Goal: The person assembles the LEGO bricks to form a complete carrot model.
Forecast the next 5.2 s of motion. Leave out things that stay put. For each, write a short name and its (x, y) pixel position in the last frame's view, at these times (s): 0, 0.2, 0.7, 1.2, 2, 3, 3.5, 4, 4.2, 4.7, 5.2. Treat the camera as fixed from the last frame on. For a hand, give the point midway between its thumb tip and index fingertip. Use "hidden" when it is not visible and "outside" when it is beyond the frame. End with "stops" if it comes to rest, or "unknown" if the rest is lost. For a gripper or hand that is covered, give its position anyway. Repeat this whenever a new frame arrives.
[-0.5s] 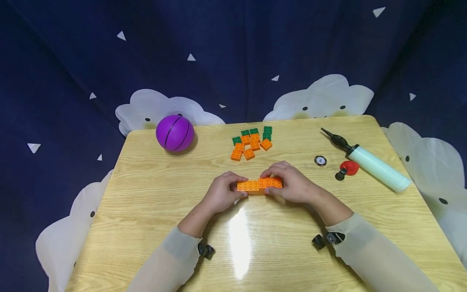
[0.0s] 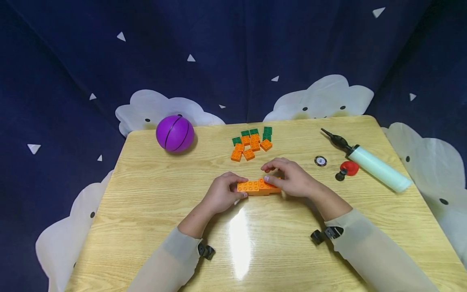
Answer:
orange square LEGO brick: (266, 145) (266, 145) (266, 145) (266, 145) (266, 145) (266, 153) (261, 162) (257, 169) (256, 172) (253, 180) (253, 184)
right hand: (265, 174) (265, 170) (266, 158) (266, 151) (266, 145) (266, 153) (262, 161) (259, 169) (257, 171) (254, 179) (254, 183)

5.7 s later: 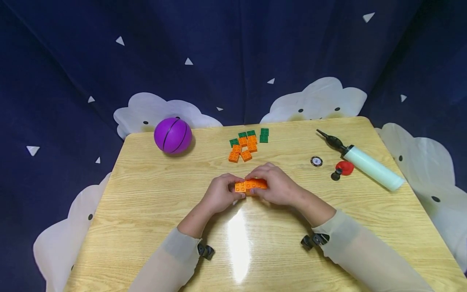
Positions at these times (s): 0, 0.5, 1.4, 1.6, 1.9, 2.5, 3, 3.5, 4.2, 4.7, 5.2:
orange square LEGO brick: (233, 157) (233, 157) (233, 157) (233, 157) (233, 157) (233, 157) (233, 157) (233, 157) (235, 159) (234, 163) (230, 167)
left hand: (247, 188) (247, 188) (247, 188) (247, 188) (246, 188) (241, 189) (232, 173) (232, 159) (236, 160) (234, 165) (231, 167)
right hand: (250, 186) (250, 185) (263, 184) (270, 185) stops

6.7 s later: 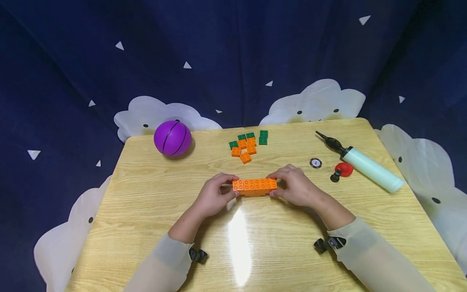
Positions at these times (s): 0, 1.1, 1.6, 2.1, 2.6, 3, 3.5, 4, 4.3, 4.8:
orange square LEGO brick: (245, 157) (245, 157) (245, 157) (245, 157) (245, 157) (245, 157) (245, 157) (244, 158) (241, 156) (236, 161)
left hand: (241, 186) (241, 188) (239, 188) (233, 174) (238, 164) (244, 160) (247, 159) (245, 158) (242, 158) (237, 161)

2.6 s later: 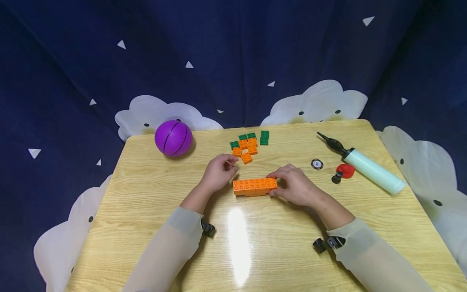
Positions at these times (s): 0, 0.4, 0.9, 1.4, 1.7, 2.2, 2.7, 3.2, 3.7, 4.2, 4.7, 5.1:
orange square LEGO brick: (247, 158) (247, 158) (247, 158) (245, 158) (242, 157) (237, 161) (236, 164) (240, 174) (242, 177) stops
left hand: (239, 164) (245, 160) (248, 159) (246, 159) (243, 158) (238, 161) (238, 164) (242, 173) (244, 176) stops

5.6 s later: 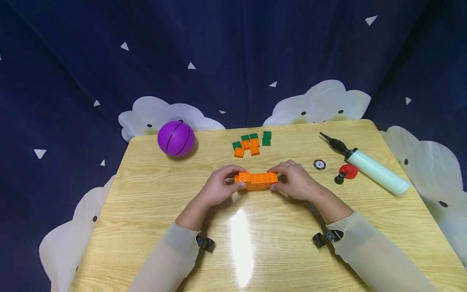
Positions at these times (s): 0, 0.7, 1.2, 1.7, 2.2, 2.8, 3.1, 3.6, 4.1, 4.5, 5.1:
orange square LEGO brick: (239, 152) (239, 152) (239, 152) (239, 152) (239, 152) (238, 158) (235, 159) (234, 158) (237, 158) (244, 162) (254, 171)
left hand: (247, 178) (241, 180) (235, 165) (238, 154) (242, 152) (240, 158) (238, 159) (237, 158) (241, 158) (248, 162) (258, 172)

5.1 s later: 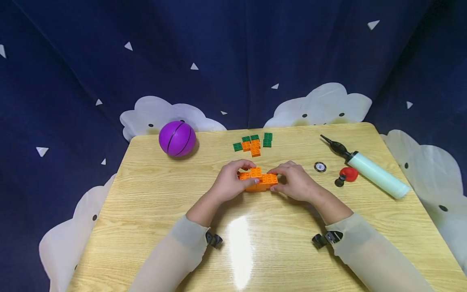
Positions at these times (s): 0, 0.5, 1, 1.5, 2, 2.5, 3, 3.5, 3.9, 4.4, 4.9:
left hand: (259, 174) (258, 177) (258, 178) (258, 179) (258, 179) (254, 166) (250, 158) (252, 156) (255, 154) (257, 154) (254, 159)

